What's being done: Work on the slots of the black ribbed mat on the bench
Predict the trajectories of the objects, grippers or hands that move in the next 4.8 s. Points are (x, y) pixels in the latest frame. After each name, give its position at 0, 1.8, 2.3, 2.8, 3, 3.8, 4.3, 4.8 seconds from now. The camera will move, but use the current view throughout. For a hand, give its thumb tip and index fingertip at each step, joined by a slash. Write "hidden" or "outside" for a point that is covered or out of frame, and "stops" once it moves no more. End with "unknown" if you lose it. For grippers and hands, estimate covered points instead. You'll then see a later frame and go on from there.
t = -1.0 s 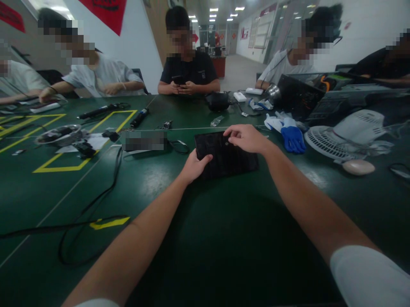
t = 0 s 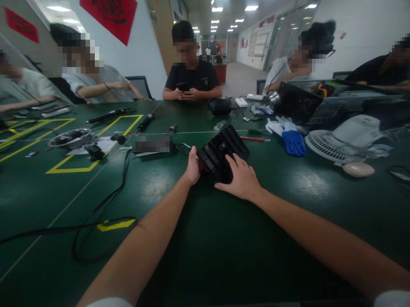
black ribbed mat (plastic stand base): (224, 153) (278, 143) (278, 143) (277, 143) (277, 143) (281, 145) stops
phone with power bank and cable: (152, 146) (152, 146) (154, 149) (155, 153) (159, 158) (198, 168) (206, 163) (206, 164)
right hand: (215, 185)/(224, 156) (278, 160)/(287, 148) (279, 159)/(288, 148) (279, 159)/(287, 148) (278, 159)/(287, 147) (227, 165)/(225, 163) (221, 159)/(209, 156) (213, 170)/(210, 162)

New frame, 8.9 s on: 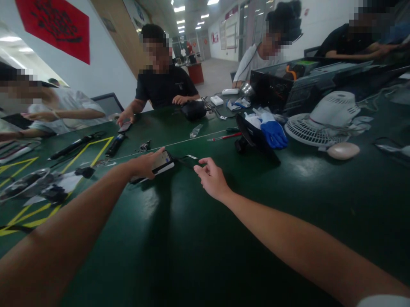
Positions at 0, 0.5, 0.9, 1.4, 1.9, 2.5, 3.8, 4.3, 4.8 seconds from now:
black ribbed mat (plastic stand base): (258, 140) (258, 140) (258, 140) (258, 140) (236, 154) (212, 169) (197, 177) stops
phone with power bank and cable: (154, 167) (145, 158) (144, 159) stops
left hand: (154, 177)/(163, 151) (143, 167)/(152, 146) unknown

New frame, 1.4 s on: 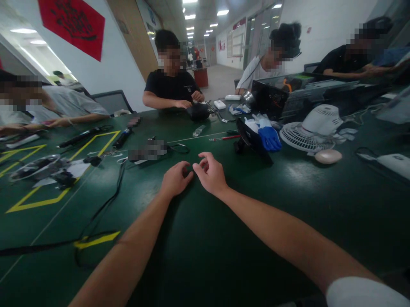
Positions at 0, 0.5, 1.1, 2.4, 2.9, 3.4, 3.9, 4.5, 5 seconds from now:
black ribbed mat (plastic stand base): (255, 142) (235, 153) (212, 166) (198, 171) stops
left hand: (190, 170)/(189, 165) (190, 173)/(191, 169) (196, 173)/(195, 162) (180, 175)/(176, 169) stops

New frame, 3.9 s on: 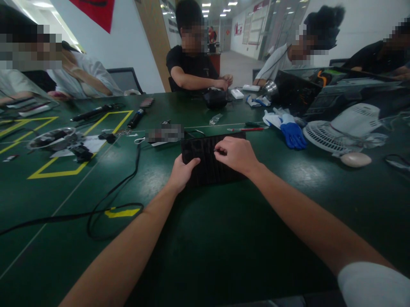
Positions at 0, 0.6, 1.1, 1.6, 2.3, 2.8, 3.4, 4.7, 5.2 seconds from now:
black ribbed mat (plastic stand base): (213, 159) (214, 158) (214, 157) (213, 158) (212, 156) (211, 157) (235, 142) (262, 130) (285, 128)
small black stand bracket: hidden hidden hidden hidden hidden hidden (223, 152) (244, 141) (250, 138)
left hand: (201, 160)/(196, 155) (201, 159)/(196, 155) (201, 159)/(196, 155) (202, 159)/(196, 155) (202, 158)/(196, 154) (202, 159)/(196, 154) (211, 169)/(208, 151) (248, 149)/(243, 137) (256, 143)/(252, 132)
right hand: (216, 152)/(215, 152) (216, 151)/(215, 152) (215, 149)/(215, 152) (215, 149)/(214, 151) (214, 147)/(212, 149) (213, 147)/(215, 148) (238, 154)/(236, 141) (269, 145)/(269, 135) (281, 137)/(282, 135)

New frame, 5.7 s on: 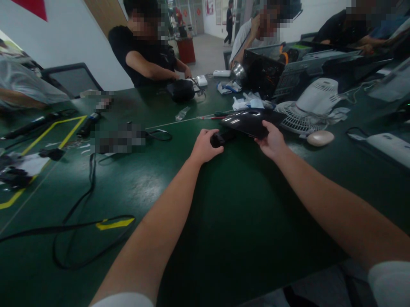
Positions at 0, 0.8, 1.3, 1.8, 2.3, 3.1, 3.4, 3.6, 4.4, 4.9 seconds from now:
black ribbed mat (plastic stand base): (240, 119) (221, 124) (193, 166) (152, 201) (157, 203) stops
small black stand bracket: (222, 137) (195, 149) (138, 152) (142, 153) (170, 162) (172, 163) (175, 166) (174, 166) (185, 168) (201, 173)
left hand: (222, 148)/(219, 132) (196, 157)/(193, 149) (139, 155)/(138, 157) (145, 155)/(142, 153) (169, 166)/(164, 158) (173, 169)/(170, 155) (172, 171)/(172, 157) (173, 173)/(173, 157) (154, 164)/(160, 155) (148, 160)/(153, 155)

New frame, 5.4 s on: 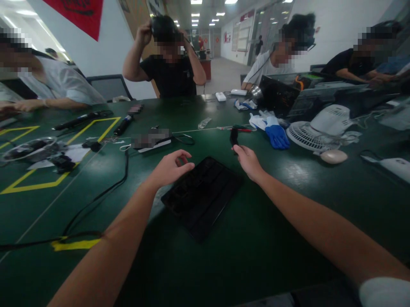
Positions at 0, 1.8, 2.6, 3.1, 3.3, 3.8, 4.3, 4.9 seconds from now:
black ribbed mat (plastic stand base): (202, 196) (208, 165) (200, 171) (198, 176) (197, 177) (200, 177) stops
small black stand bracket: (237, 138) (248, 150) (241, 153) (208, 147) (201, 147) (202, 151) (199, 154) (196, 162)
left hand: (195, 165)/(192, 160) (189, 170)/(184, 164) (183, 181)/(180, 161) (183, 187)/(182, 165) (183, 187)/(182, 166) (184, 184)/(179, 165) (184, 182)/(181, 165) (184, 173)/(182, 159)
right hand: (233, 144)/(232, 152) (241, 151)/(238, 153) (235, 155)/(235, 153) (200, 152)/(207, 148) (194, 153)/(202, 147) (196, 158)/(199, 152) (197, 161)/(200, 157) (197, 166)/(202, 164)

